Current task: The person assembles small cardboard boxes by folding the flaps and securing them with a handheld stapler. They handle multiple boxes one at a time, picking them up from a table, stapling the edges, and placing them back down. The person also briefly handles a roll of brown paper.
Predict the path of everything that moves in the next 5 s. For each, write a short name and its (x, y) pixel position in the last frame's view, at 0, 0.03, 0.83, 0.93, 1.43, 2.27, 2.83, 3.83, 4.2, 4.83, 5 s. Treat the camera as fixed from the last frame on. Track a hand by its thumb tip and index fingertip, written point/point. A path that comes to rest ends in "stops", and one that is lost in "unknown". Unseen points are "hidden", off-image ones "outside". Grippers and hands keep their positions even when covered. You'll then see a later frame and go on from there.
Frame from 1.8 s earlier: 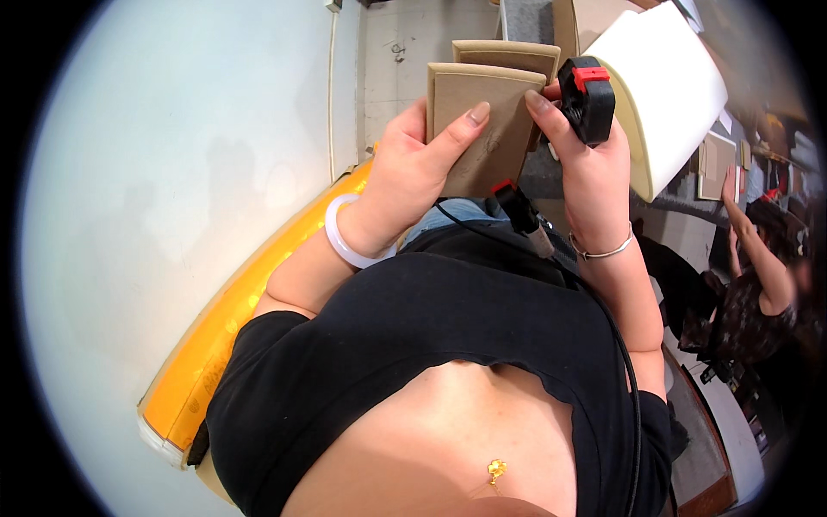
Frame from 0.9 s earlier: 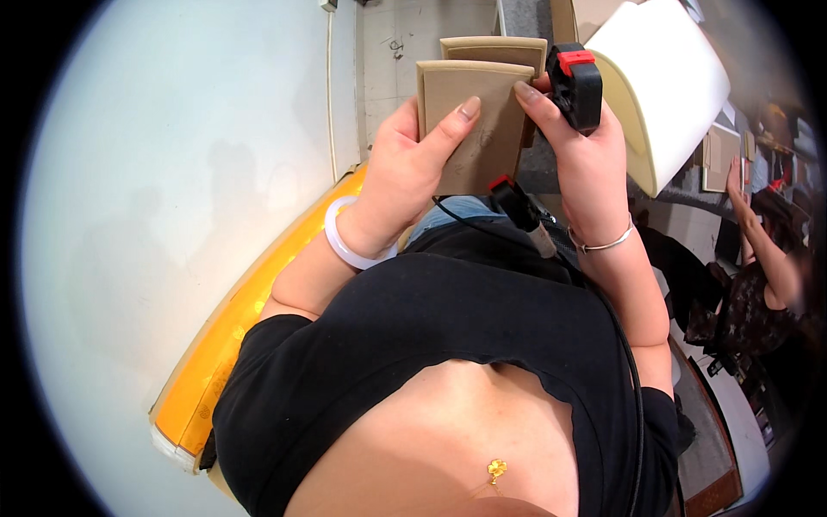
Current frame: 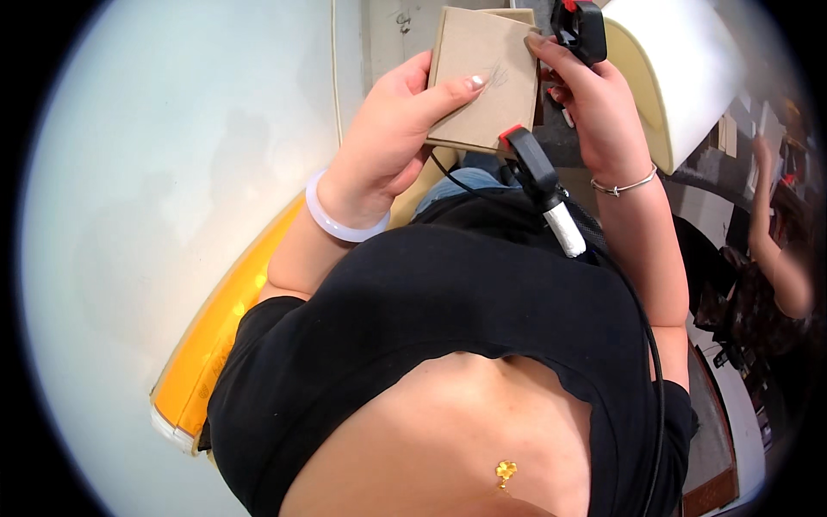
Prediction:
plain tan cardboard panel: (517, 17) (518, 15) (504, 5) (504, 5) (513, 10) (516, 15) (497, 3) outside (481, 3) (500, 12) (501, 11)
black spring clamp with red tips: (581, 28) (581, 29) (590, 77) (590, 77) (585, 82) (588, 76) (586, 57) (583, 51) (569, 40) (592, 63) (594, 63)
black spring clamp with white-wrapped handle: (539, 185) (538, 185) (511, 182) (513, 184) (516, 188) (523, 199) (538, 177) (542, 170) (541, 165) (547, 182) (548, 181)
left hand: (471, 75)/(482, 54) (475, 79)/(483, 55) (469, 97)/(467, 51) (471, 100)/(468, 51) (483, 107)/(478, 51) (485, 103)/(487, 63) (483, 98)/(482, 52) (445, 43)/(481, 34) (441, 42)/(472, 46) (482, 73)/(486, 51) (482, 74)/(483, 50)
right hand: (540, 48)/(535, 54) (538, 50)/(536, 56) (585, 98)/(604, 93) (583, 96)/(604, 94) (587, 99)/(600, 86) (596, 104)/(587, 56) (640, 58)/(615, 33) (632, 46)/(619, 19) (563, 67)/(568, 54) (523, 91)/(524, 87) (524, 91)/(523, 83)

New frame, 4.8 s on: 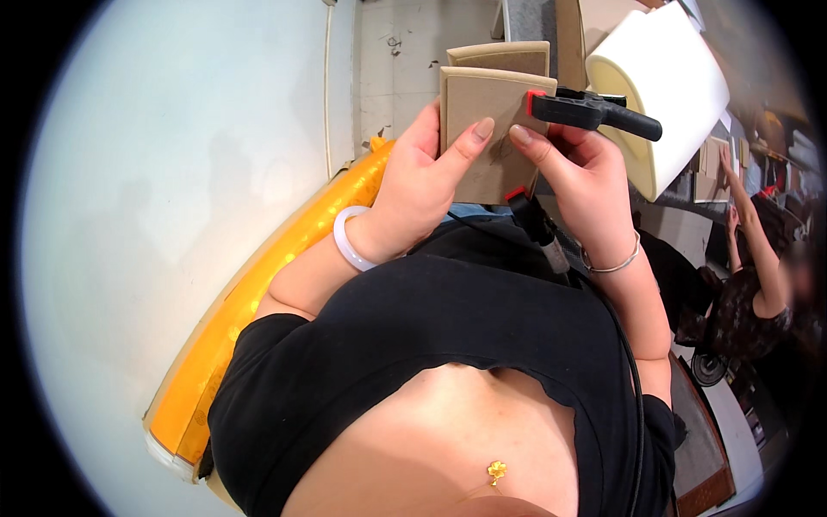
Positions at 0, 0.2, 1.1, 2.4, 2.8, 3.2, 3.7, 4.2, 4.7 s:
tan cardboard panel with pencil mark: (495, 134) (495, 135) (508, 128) (531, 118) (538, 122) (557, 130) (530, 133) (518, 128) (479, 126)
plain tan cardboard panel: (504, 58) (506, 56) (491, 59) (498, 57) (508, 58) (473, 84) hidden hidden hidden
black spring clamp with red tips: (588, 112) (591, 113) (594, 98) (471, 42) (477, 43) (467, 88) (445, 161) (456, 161) (435, 160)
black spring clamp with white-wrapped handle: (538, 227) (539, 227) (558, 194) (621, 71) (630, 76) (604, 50) (490, 42) (468, 61) (436, 79)
left hand: (484, 123)/(486, 95) (483, 124)/(483, 94) (471, 101)/(489, 87) (482, 115)/(484, 92) (492, 118)/(488, 91) (409, 76)/(464, 94) (484, 113)/(499, 118) (507, 123)/(497, 126) (472, 122)/(464, 131)
right hand: (520, 138)/(519, 131) (521, 140)/(520, 128) (535, 127)/(531, 114) (575, 144)/(562, 125) (572, 140)/(561, 127) (593, 137)/(577, 120) (548, 119)/(539, 118) (535, 105)/(529, 103) (550, 151)/(563, 129)

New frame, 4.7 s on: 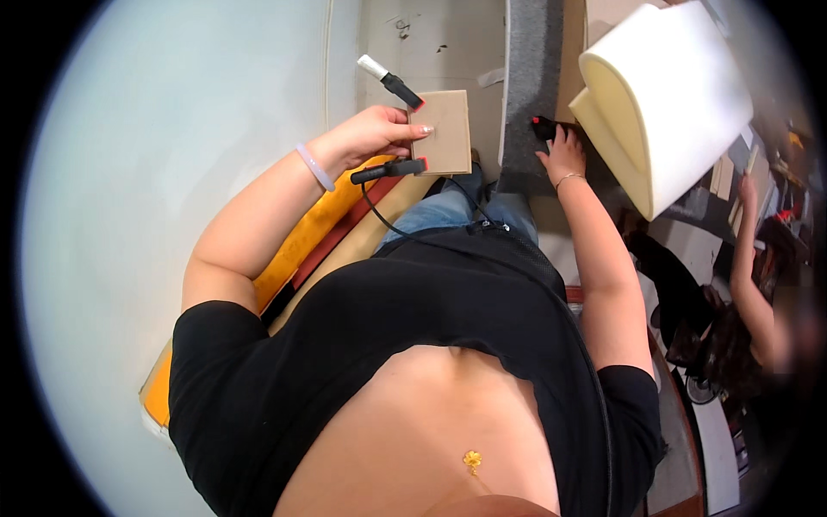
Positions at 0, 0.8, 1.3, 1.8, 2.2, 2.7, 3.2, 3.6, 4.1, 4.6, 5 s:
tan cardboard panel with pencil mark: (441, 132) (440, 141) (447, 155) (445, 157) (441, 154) (439, 117) (431, 93) (419, 85) (420, 83) (407, 78) (411, 76)
plain tan cardboard panel: hidden hidden hidden hidden hidden (455, 165) (511, 129) (586, 187) (621, 187) (628, 173) (610, 152)
black spring clamp with red tips: (390, 169) (377, 165) (380, 171) (378, 175) (377, 174) (382, 163) (380, 148) (378, 134) (373, 135) (368, 132) (368, 129)
black spring clamp with white-wrapped handle: (393, 83) (410, 79) (423, 86) (423, 86) (415, 85) (376, 71) (361, 57) (361, 53) (357, 51) (348, 50) (350, 46)
black spring clamp with white handle and red label: (548, 129) (523, 137) (507, 146) (502, 145) (501, 140) (490, 64) (463, 29) (456, 16) (460, 14) (441, 11) (445, 11)
left hand: (430, 129)/(425, 137) (435, 141)/(426, 142) (440, 153)/(429, 152) (440, 157)/(431, 154) (434, 153)/(429, 152) (414, 110)/(427, 115) (400, 90)/(411, 91) (393, 79)/(407, 78) (393, 78)/(404, 79) (379, 74)/(395, 73) (385, 72)/(396, 74)
right hand: (541, 151)/(558, 128) (518, 152)/(538, 145) (499, 160)/(521, 153) (502, 160)/(519, 150) (495, 158)/(515, 125) (497, 132)/(479, 134) (522, 143)/(512, 135) (614, 190)/(594, 177) (669, 198)/(645, 168) (685, 174)/(654, 150) (675, 156)/(650, 126)

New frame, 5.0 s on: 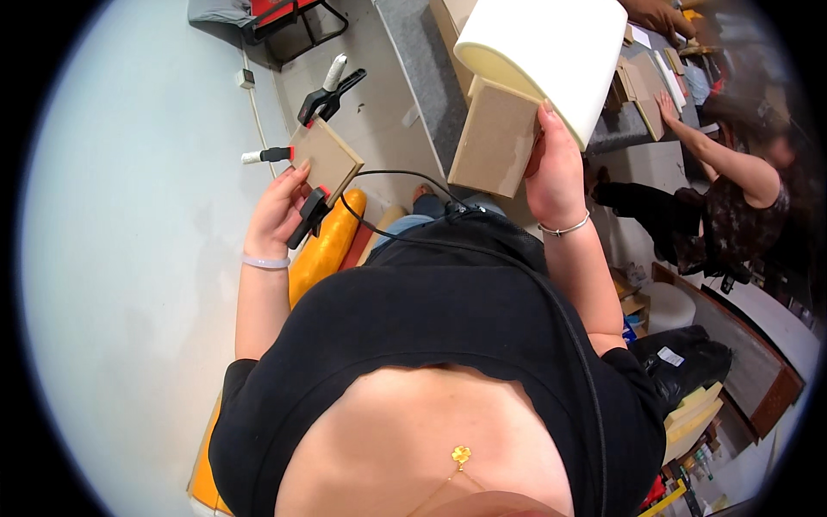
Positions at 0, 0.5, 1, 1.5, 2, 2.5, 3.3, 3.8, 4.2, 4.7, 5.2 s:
tan cardboard panel with pencil mark: (324, 159) (326, 156) (320, 150) (305, 151) (303, 142) (308, 131) (408, 241) (528, 175) (529, 172) (521, 146) (541, 154)
plain tan cardboard panel: (495, 140) (493, 146) (470, 107) (453, 91) (470, 59) (481, 87) (538, 177) (568, 238) (559, 234) stops
black spring clamp with red tips: (310, 216) (312, 210) (323, 203) (316, 197) (310, 194) (312, 178) (384, 272) (484, 180) (493, 170) (485, 138) (494, 142)
black spring clamp with white-wrapped handle: (269, 155) (267, 152) (264, 169) (259, 173) (252, 166) (253, 153) (325, 247) (517, 124) (529, 131) (524, 100) (519, 99)
black spring clamp with white handle and red label: (326, 94) (328, 99) (304, 96) (291, 105) (289, 89) (296, 80) (432, 197) (575, 178) (568, 183) (560, 156) (551, 150)
black-handled scissors: outside outside outside outside outside outside (636, 139) (602, 127) stops
left hand: (304, 165)/(313, 162) (307, 161)/(314, 159) (301, 159)/(313, 154) (296, 159)/(300, 153) (291, 154)/(297, 146) (293, 143)/(301, 133) (385, 248)/(385, 232) (527, 172)/(521, 169) (531, 171)/(524, 161) (523, 142)/(512, 130) (524, 135)/(517, 117)
right hand: (549, 108)/(519, 96) (530, 115)/(509, 108) (471, 78)/(473, 78) (478, 82)/(469, 85) (478, 72)/(477, 71) (479, 103)/(488, 106) (585, 126)/(620, 129) (555, 242)/(570, 231) (549, 251)/(573, 241) (542, 248)/(571, 229) (549, 246)/(573, 226)

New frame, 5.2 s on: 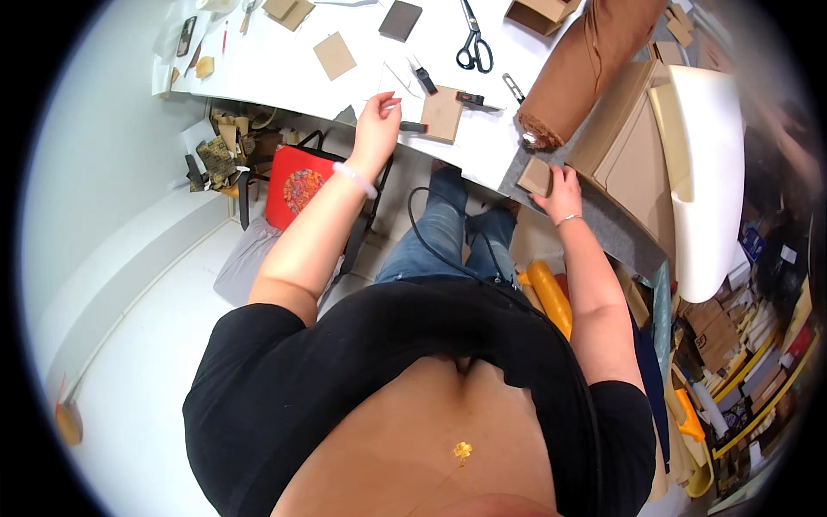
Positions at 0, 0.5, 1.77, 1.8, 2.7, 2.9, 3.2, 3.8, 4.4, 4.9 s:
plain tan cardboard panel: (538, 177) (478, 157) (453, 197) (452, 198) (454, 182) (453, 183) (454, 175) (446, 159) (505, 162) hidden
left hand: (397, 106)/(391, 95) (460, 162)/(463, 143) (360, 233)/(376, 189) (359, 230)/(376, 186) (362, 182)/(395, 178) (360, 179)/(391, 181) (380, 231)/(396, 187) (386, 203)/(398, 169) (420, 165)/(429, 160) (608, 302)/(594, 306)
right hand: (535, 196)/(551, 163) (468, 199)/(486, 143) (494, 264)/(490, 226) (495, 261)/(491, 227) (487, 194)/(472, 195) (478, 193)/(463, 196) (476, 182)/(464, 185) (457, 197)/(449, 192) (515, 204)/(519, 204) (602, 469)/(598, 459)

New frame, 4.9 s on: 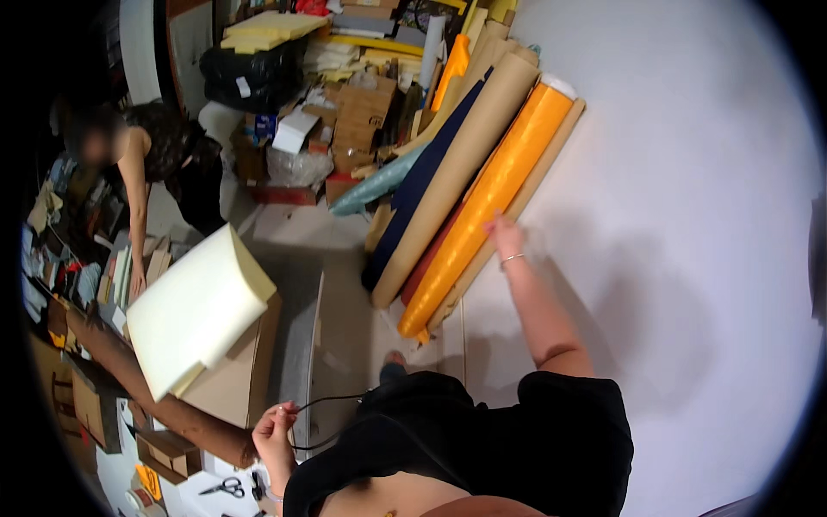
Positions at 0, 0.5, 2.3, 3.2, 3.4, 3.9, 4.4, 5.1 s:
roll of brown paper with gold lining: (519, 209) (519, 209) (581, 394) (515, 276) (512, 280) (469, 176) (521, 226) (552, 236)
roll of orange-gold fabric: (488, 207) (489, 193) (543, 195) (558, 218) stops
left hand: (281, 409)/(291, 415) (373, 256)/(383, 265) (617, 173)/(633, 141) (598, 237)/(610, 227) (574, 231)/(589, 227) (564, 180)/(575, 211) (559, 252)/(585, 215) (558, 301)/(569, 297)
right hand: (493, 212)/(488, 223) (560, 80)/(565, 82) (679, 310)/(681, 293) (559, 301)/(561, 297) (566, 304)/(568, 300) (560, 290)/(561, 291) (544, 291)/(545, 289) (480, 344)/(520, 346)

